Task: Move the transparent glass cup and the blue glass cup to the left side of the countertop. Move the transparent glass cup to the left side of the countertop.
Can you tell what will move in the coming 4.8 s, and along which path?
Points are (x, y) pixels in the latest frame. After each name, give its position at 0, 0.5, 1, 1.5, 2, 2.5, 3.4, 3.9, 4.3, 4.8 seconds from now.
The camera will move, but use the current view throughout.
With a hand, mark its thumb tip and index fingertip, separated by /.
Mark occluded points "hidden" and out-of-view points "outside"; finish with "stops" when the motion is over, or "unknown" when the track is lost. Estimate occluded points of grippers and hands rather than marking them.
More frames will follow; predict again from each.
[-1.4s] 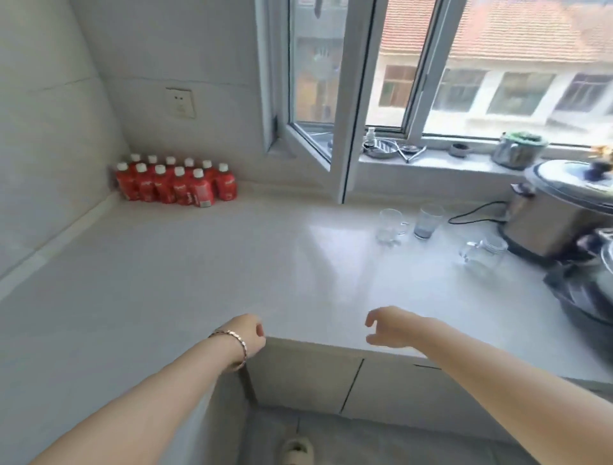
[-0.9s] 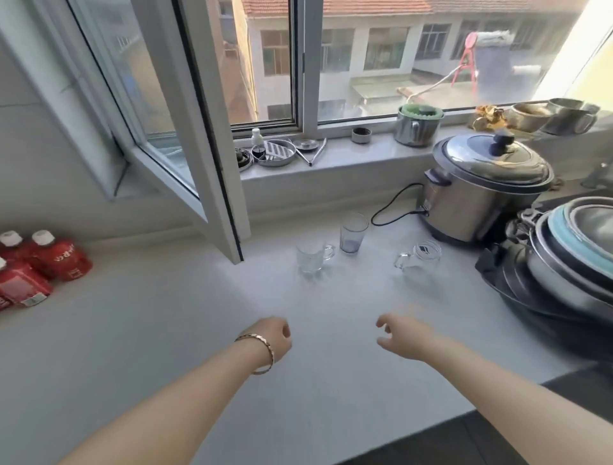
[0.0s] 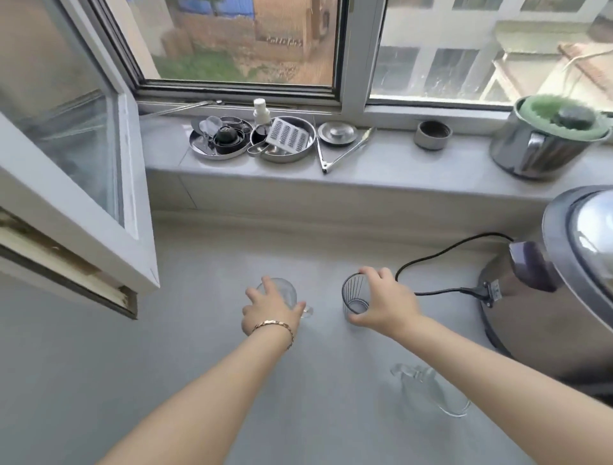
clear glass mug with handle: (280, 298) (149, 456) hidden hidden hidden hidden hidden hidden hidden hidden
blue ribbed glass cup: (359, 295) (253, 391) outside hidden hidden hidden hidden hidden hidden hidden
left hand: (302, 300)/(261, 275) outside/(120, 404) unknown
right hand: (350, 311)/(359, 269) (235, 439)/(230, 352) unknown

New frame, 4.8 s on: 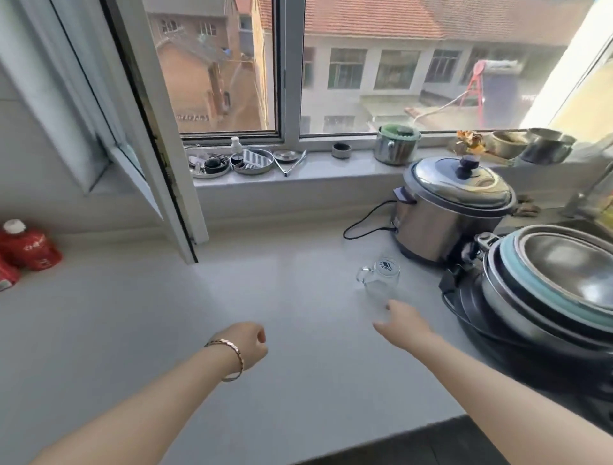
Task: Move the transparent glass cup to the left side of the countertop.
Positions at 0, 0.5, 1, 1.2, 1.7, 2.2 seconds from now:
clear glass mug with handle: (383, 278) (378, 269) (306, 298) (247, 386) hidden hidden
left hand: (260, 341)/(262, 338) (267, 314)/(265, 316) (230, 407)/(228, 410) outside unknown
right hand: (379, 322)/(386, 309) (365, 268)/(387, 262) (308, 309)/(291, 281) (257, 412)/(216, 379) unknown

